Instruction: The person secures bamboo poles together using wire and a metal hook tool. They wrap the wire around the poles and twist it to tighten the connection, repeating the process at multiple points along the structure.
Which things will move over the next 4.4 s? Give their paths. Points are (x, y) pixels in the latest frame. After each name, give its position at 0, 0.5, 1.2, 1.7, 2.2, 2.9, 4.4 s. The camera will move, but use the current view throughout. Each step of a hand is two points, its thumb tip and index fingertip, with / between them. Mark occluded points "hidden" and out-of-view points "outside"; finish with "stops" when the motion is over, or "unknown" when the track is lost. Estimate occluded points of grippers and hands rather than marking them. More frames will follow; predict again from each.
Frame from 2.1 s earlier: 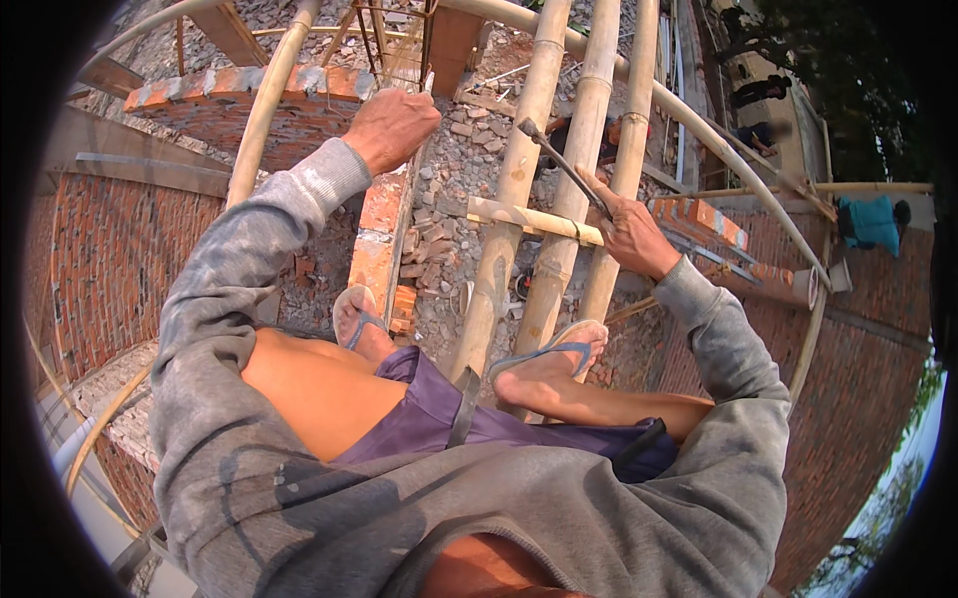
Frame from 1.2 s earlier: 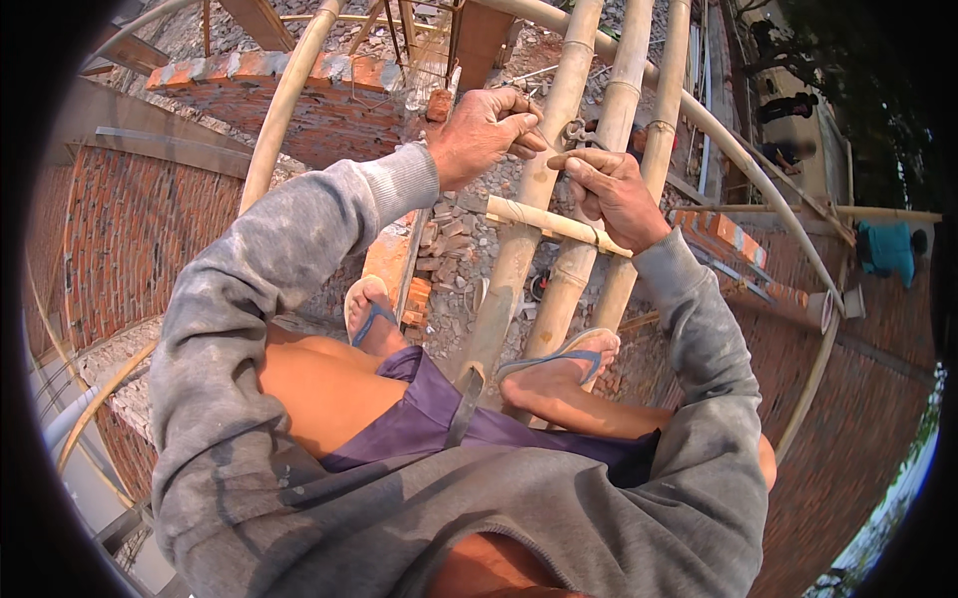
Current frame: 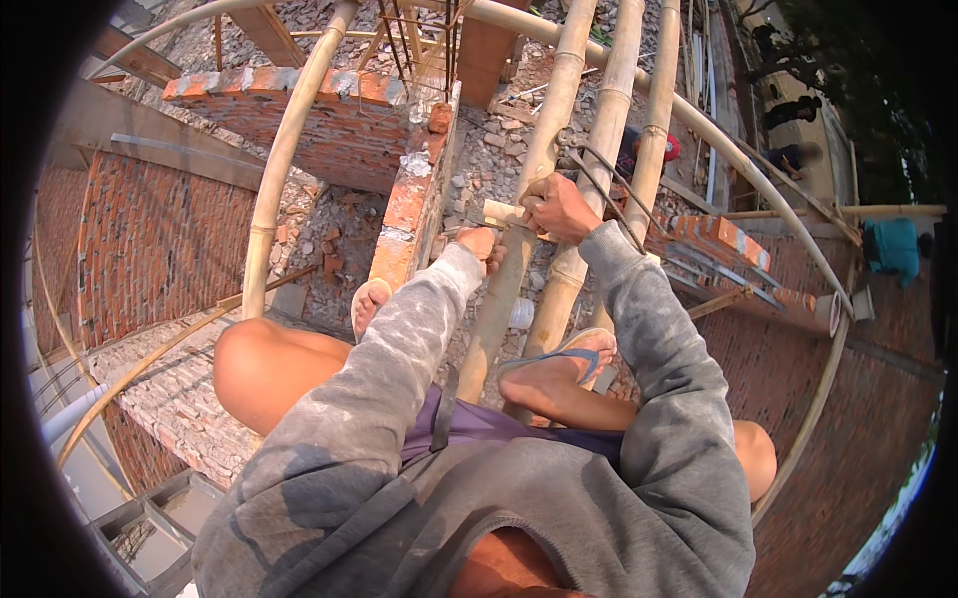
thin piece of tie wire: (501, 226) (519, 220) (490, 227) (504, 225) (508, 225) (524, 206) (517, 217)
left hand: (490, 236)/(497, 238) (507, 220)/(517, 216) (471, 233)/(476, 231) (495, 234)/(499, 229) (494, 246)/(490, 234) (524, 217)/(520, 201) (514, 207)/(493, 209)
right hand: (526, 206)/(525, 207) (526, 203)/(527, 203) (520, 206)/(531, 204) (521, 198)/(533, 205) (528, 196)/(533, 194) (526, 195)/(532, 192) (610, 195)/(621, 181)

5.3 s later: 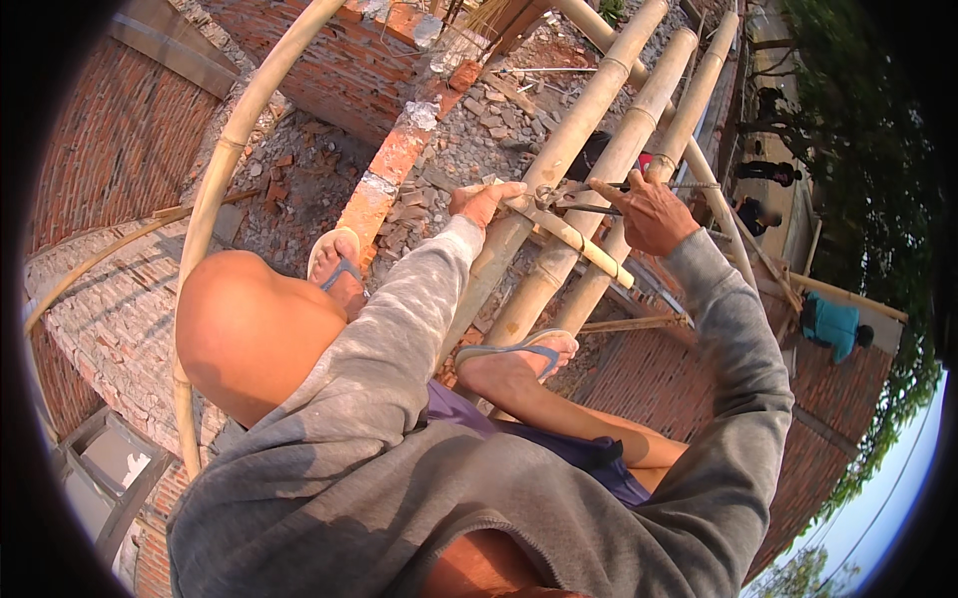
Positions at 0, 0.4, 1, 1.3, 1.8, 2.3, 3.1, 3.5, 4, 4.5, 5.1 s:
thin piece of tie wire: (536, 209) (538, 210) (524, 208) (524, 208) (525, 209) (503, 195) (522, 219) (532, 224) (524, 225) (484, 196) (663, 180)
left hand: (515, 186)/(506, 189) (518, 189)/(511, 193) (480, 194)/(497, 188) (486, 202)/(498, 191) (496, 210)/(504, 196) (495, 214)/(503, 192) (481, 207)/(490, 191) (498, 181)/(498, 188) (485, 178)/(486, 177) (438, 145)/(441, 150) (594, 171)/(602, 176)
right hand: (634, 211)/(599, 175) (631, 200)/(597, 184) (613, 210)/(620, 181) (601, 214)/(627, 185) (559, 205)/(566, 216) (518, 195)/(522, 193) (543, 230)/(548, 233) (561, 224)/(561, 220) (552, 255)/(555, 254) (545, 260)/(548, 256) (721, 199)/(712, 191)

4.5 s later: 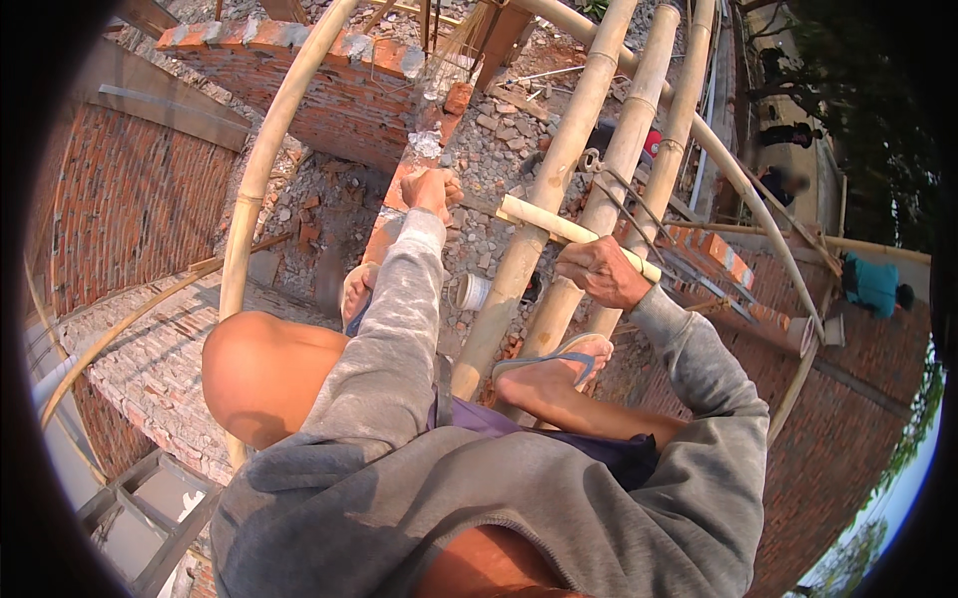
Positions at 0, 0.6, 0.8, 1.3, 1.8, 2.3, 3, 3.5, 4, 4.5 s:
long-handled metal pincers: (629, 203) (629, 203) (629, 203) (629, 202) (701, 230) (706, 239) (706, 258) (671, 255) (655, 265) (665, 256)
thin piece of tie wire: (494, 214) (655, 167) (608, 141) (596, 116) (627, 163) (627, 180) (630, 179) (612, 167) (603, 162) (597, 134)
left hand: (446, 170)/(450, 175) (585, 172)/(597, 175) (582, 137)/(591, 153) (584, 111)/(586, 111) (619, 156)/(622, 159) (617, 175)/(620, 175) (620, 178)/(620, 176) (598, 161)/(594, 161) (587, 156)/(587, 156) (578, 128)/(579, 124)
right hand: (561, 267)/(565, 263) (721, 175)/(712, 168) (706, 150)/(717, 107) (632, 222)/(642, 216) (716, 259)/(698, 199) (719, 268)/(710, 206) (704, 284)/(702, 238) (665, 300)/(677, 280) (654, 320)/(659, 292) (661, 313)/(668, 313)

